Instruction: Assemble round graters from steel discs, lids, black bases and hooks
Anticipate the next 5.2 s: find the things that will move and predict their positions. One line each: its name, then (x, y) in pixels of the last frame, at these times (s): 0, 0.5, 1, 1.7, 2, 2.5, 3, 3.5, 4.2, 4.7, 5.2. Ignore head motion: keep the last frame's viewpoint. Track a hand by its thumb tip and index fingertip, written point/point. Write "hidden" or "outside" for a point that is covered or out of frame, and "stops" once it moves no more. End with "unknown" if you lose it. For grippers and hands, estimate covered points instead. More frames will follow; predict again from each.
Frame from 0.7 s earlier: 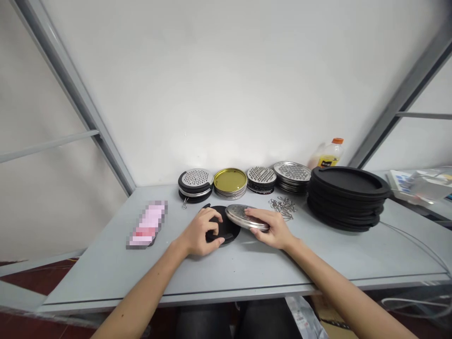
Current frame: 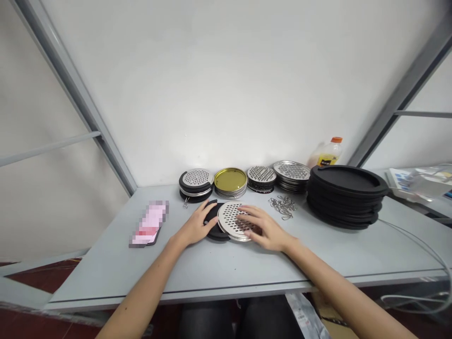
black round plastic base: (219, 222) (224, 225) (224, 224) (227, 228) (228, 227) (227, 221) stops
left hand: (218, 218)/(217, 203) (223, 250)/(227, 213) (224, 248)/(225, 212) (223, 250)/(224, 204) (223, 248)/(224, 204) (224, 241)/(222, 202) (221, 237)/(218, 203) stops
right hand: (244, 233)/(236, 216) (248, 217)/(243, 207) (247, 236)/(242, 205) (250, 242)/(244, 203) (249, 240)/(243, 204) (244, 234)/(242, 202) (248, 233)/(245, 200) (245, 235)/(243, 202) (246, 229)/(244, 206) stops

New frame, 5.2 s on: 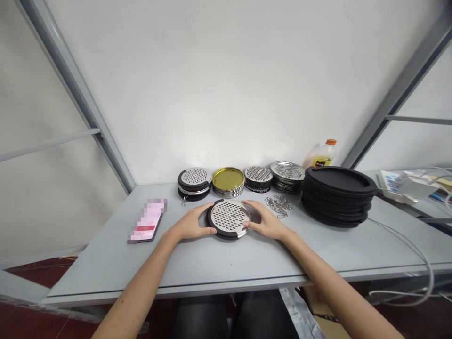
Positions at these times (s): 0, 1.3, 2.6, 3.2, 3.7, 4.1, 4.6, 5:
black round plastic base: (227, 220) (227, 219) (227, 209) (224, 217) (221, 217) (220, 216) stops
left hand: (217, 233)/(216, 202) (220, 240)/(218, 199) (207, 206)/(210, 192) (222, 245)/(218, 199) (215, 243)/(213, 200) (215, 238)/(213, 199) (214, 238)/(213, 204) (214, 235)/(211, 201)
right hand: (244, 224)/(242, 202) (242, 238)/(239, 200) (238, 193)/(234, 196) (234, 201)/(230, 200) (235, 231)/(230, 200) (233, 233)/(228, 201) (237, 233)/(233, 202) unknown

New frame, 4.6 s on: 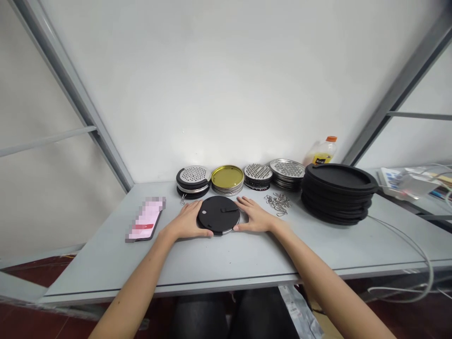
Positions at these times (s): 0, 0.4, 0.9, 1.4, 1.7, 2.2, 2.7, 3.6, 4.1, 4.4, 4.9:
small metal hook: hidden hidden hidden hidden hidden hidden hidden (268, 187) (251, 195) (245, 199) (223, 196)
left hand: (213, 237)/(212, 203) (213, 234)/(210, 199) (213, 233)/(210, 199) (214, 233)/(211, 199) (213, 232)/(209, 198) (213, 232)/(210, 199) (213, 232)/(210, 199) (213, 232)/(210, 199) (210, 228)/(210, 200) (224, 206)/(224, 198) (223, 201)/(223, 201)

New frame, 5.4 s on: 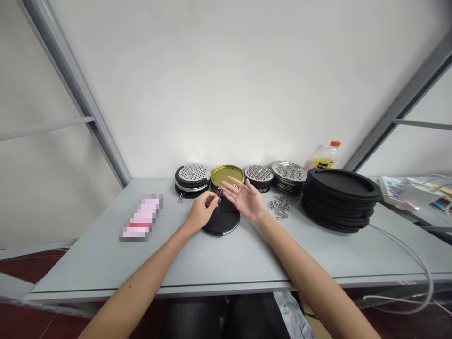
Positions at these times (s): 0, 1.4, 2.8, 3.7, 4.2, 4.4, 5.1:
black round plastic base: (221, 216) (221, 216) (221, 214) (221, 214) (224, 224) stops
small metal hook: (219, 194) (222, 199) (231, 192) (227, 195) (226, 198) (224, 200) (221, 200)
left hand: (219, 198)/(219, 200) (221, 200)/(220, 202) (225, 208)/(222, 208) (225, 217)/(218, 209) (217, 208)/(217, 202) (217, 208)/(218, 202) (217, 202)/(220, 201)
right hand: (244, 178)/(229, 178) (228, 198)/(224, 189) (231, 192)/(228, 193) (231, 197)/(228, 196) (227, 200)/(224, 197) (227, 200)/(223, 199) (226, 204)/(218, 201)

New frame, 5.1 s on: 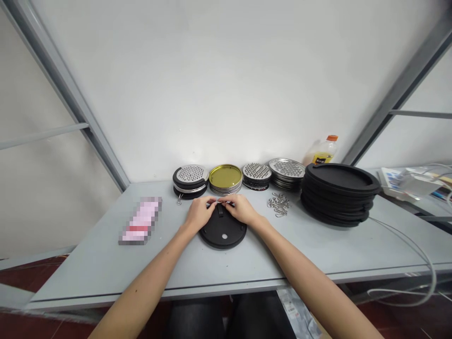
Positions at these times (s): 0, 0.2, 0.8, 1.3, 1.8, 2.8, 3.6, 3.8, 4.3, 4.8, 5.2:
black round plastic base: (223, 225) (223, 226) (223, 226) (225, 226) (225, 227) (225, 226) (224, 227) (225, 226) (223, 225) (223, 224) (219, 214)
left hand: (215, 203)/(218, 202) (214, 202)/(218, 201) (222, 209)/(221, 203) (222, 209)/(219, 201) (222, 208)/(220, 204) (223, 207)/(220, 206) (225, 207)/(224, 205) (224, 207)/(226, 203) (222, 204)/(221, 192) (214, 254)/(220, 207) (211, 225)/(216, 202)
right hand: (225, 204)/(216, 201) (225, 203)/(216, 201) (226, 204)/(219, 203) (225, 203)/(219, 204) (225, 203)/(218, 203) (225, 207)/(224, 207) (230, 205)/(227, 207) (233, 203)/(226, 204) (231, 201)/(226, 200) (233, 201)/(228, 200) (233, 189)/(225, 198)

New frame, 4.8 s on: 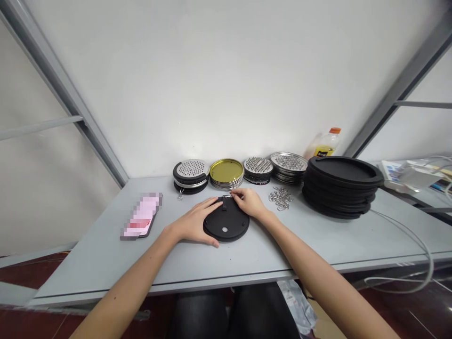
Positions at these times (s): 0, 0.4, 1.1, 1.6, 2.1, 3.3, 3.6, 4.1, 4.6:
black round plastic base: (226, 218) (222, 208) (226, 209) (224, 210) (219, 205) (217, 216) (217, 217) (213, 214) (213, 212)
perforated steel grater disc: hidden hidden (233, 207) (229, 207) (224, 201) (219, 211) (219, 212) (215, 209) (215, 208)
small metal hook: (229, 195) hidden hidden hidden (237, 184) hidden hidden (235, 201) (237, 200)
left hand: (217, 248)/(223, 201) (214, 220)/(218, 196) (201, 196)/(202, 189) (207, 207)/(217, 198) (206, 206)/(213, 198) (213, 240)/(218, 206) (213, 245)/(219, 201) (211, 236)/(215, 202) (211, 233)/(214, 200)
right hand: (235, 195)/(229, 195) (236, 184)/(227, 192) (235, 185)/(233, 188) (231, 190)/(229, 194) (243, 181)/(238, 182) (232, 233)/(222, 201) (231, 234)/(222, 199) (237, 219)/(229, 191) (244, 201)/(237, 197)

